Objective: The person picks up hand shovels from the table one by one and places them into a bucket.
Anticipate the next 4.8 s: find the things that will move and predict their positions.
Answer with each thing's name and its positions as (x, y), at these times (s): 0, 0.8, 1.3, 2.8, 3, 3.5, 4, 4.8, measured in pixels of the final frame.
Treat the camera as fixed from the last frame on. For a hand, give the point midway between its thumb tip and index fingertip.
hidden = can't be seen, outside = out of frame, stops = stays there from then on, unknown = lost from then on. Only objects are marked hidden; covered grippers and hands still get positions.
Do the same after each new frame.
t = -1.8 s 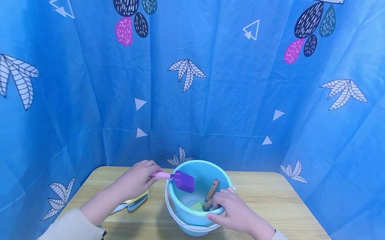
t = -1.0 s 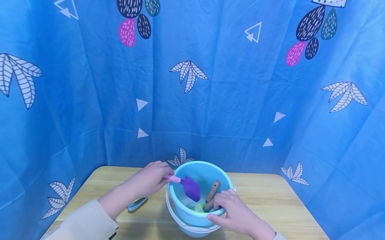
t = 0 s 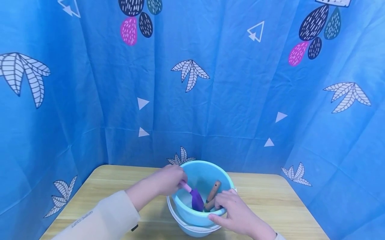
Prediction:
left hand: (182, 188) (181, 183) (183, 181) (192, 190) (192, 191) (192, 194) (191, 196) (193, 197)

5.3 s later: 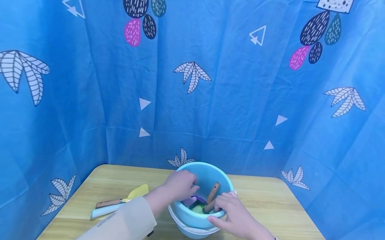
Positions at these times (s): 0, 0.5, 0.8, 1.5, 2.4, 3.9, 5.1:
left hand: (195, 190) (188, 179) (177, 171) (148, 170) (122, 180) (113, 201) (108, 205)

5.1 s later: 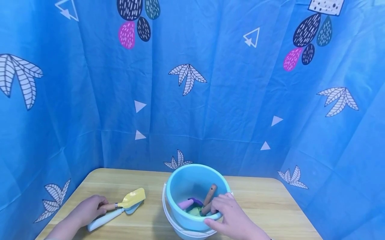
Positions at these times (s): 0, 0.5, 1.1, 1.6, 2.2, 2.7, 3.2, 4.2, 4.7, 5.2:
yellow shovel with wooden handle: (120, 204) (121, 203) (123, 197) (125, 194) (127, 191) (128, 190) (127, 190) (129, 186) (132, 178) (140, 173)
left hand: (104, 210) (106, 206) (110, 197) (113, 194) (116, 190) (118, 188) (118, 188) (125, 183) (126, 176) (132, 173)

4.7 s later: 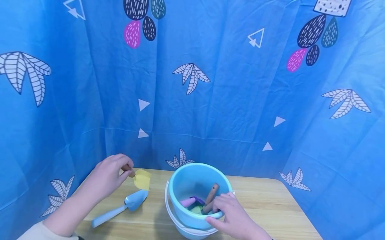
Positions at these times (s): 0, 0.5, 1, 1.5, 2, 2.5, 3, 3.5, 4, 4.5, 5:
yellow shovel with wooden handle: (135, 174) (142, 170) (151, 162) (159, 161) (168, 165) (174, 173) (177, 177) (181, 180) (182, 186) (185, 190) (188, 190)
left hand: (129, 173) (134, 169) (142, 161) (150, 161) (160, 166) (168, 173) (174, 175) (179, 177) (181, 180) (184, 183) (188, 183)

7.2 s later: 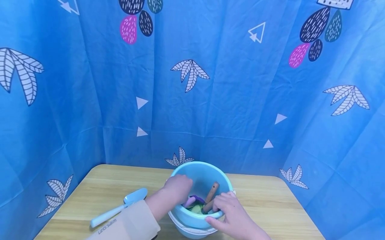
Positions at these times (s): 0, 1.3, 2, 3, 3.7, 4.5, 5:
left hand: (186, 197) (188, 191) (181, 178) (153, 179) (137, 189) (124, 200) (119, 204)

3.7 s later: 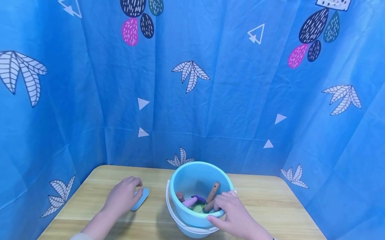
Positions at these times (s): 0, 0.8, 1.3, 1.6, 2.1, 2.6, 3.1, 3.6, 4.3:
light blue trowel: (134, 205) (134, 205) (134, 205) (134, 205) (127, 206) (126, 206) (127, 206) (127, 206) (129, 204)
left hand: (138, 189) (126, 200) (121, 204) (117, 209) (113, 215) (111, 217) (111, 217) (112, 214) (114, 209)

